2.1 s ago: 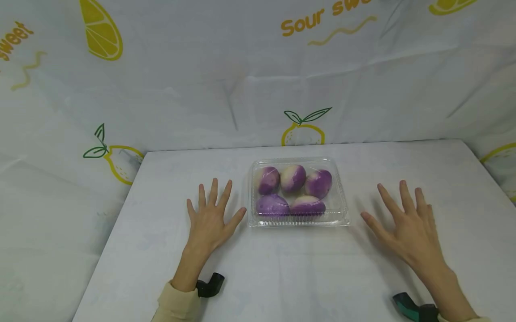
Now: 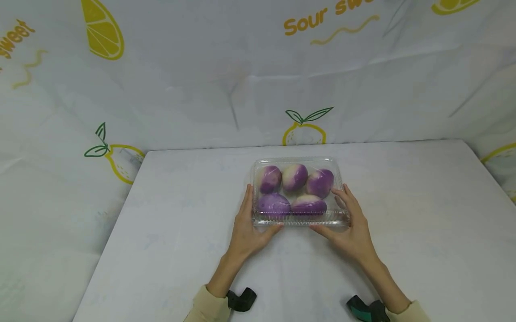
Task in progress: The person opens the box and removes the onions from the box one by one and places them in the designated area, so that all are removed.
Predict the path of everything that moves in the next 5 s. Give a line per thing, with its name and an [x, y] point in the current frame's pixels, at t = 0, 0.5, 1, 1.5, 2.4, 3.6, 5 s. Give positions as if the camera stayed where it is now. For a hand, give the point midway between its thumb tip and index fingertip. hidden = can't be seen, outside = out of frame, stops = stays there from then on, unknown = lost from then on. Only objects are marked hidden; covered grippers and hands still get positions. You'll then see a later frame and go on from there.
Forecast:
left hand: [272, 204] [269, 203] [264, 202] [259, 203] [270, 200] [271, 211] [273, 211]
right hand: [330, 210] [329, 211] [329, 211] [330, 211] [333, 207] [344, 218] [364, 132]

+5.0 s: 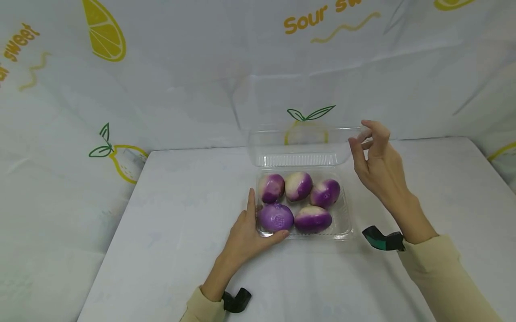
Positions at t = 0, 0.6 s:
right hand: [365, 130] [347, 139]

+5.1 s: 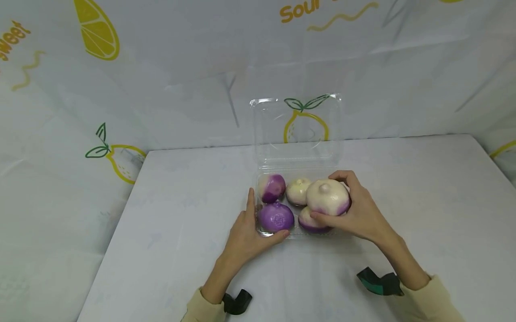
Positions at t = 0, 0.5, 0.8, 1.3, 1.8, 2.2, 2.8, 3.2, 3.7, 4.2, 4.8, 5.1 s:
purple and white onion: [328, 199] [356, 187] [371, 184] [378, 182] [379, 185] [378, 188] [375, 190] [376, 190] stops
right hand: [329, 199] [352, 185] [369, 182] [378, 177] [381, 179] [380, 183] [379, 185] [380, 185] [383, 180] [367, 188] [333, 203] [326, 207]

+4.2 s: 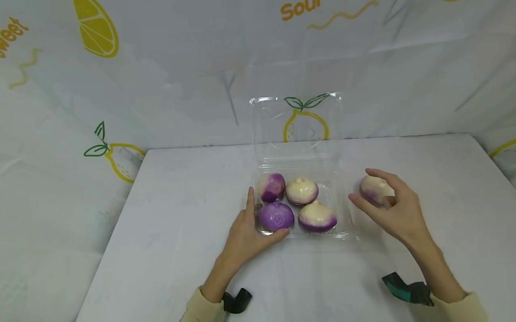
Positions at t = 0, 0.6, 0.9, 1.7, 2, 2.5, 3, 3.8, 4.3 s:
purple and white onion: [318, 216] [318, 216] [318, 216] [318, 216] [318, 217] [321, 215] [327, 215] [370, 204] [404, 196]
right hand: [367, 187] [333, 202] [326, 207] [320, 212] [320, 217] [319, 217] [325, 214] [368, 201] [402, 193]

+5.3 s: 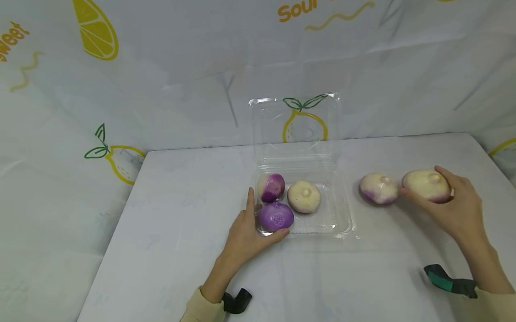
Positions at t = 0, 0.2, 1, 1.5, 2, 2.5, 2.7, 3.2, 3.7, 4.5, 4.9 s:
purple and white onion: [427, 187] [425, 186] [421, 189] stops
right hand: [431, 179] [430, 181] [432, 188] [430, 188] [430, 186] [420, 180] [400, 184] [354, 193] [329, 197] [310, 196] [311, 198]

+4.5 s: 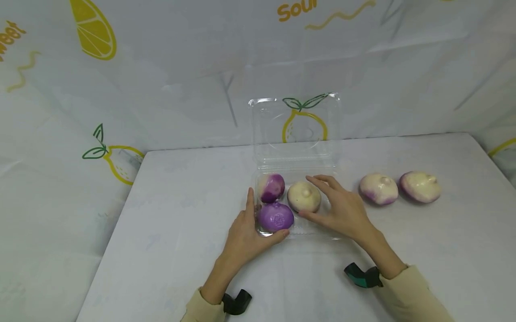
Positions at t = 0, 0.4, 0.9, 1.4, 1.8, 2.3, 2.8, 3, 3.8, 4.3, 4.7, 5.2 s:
purple and white onion: [304, 198] [304, 197] [307, 205] [309, 207] [312, 204] [332, 196] [371, 188] [386, 187] [446, 178] [469, 177] [468, 181] [464, 185]
right hand: [310, 196] [310, 199] [306, 207] [309, 208] [312, 201] [330, 194] [370, 188] [389, 186] [450, 173] [474, 169] [477, 174] [477, 180]

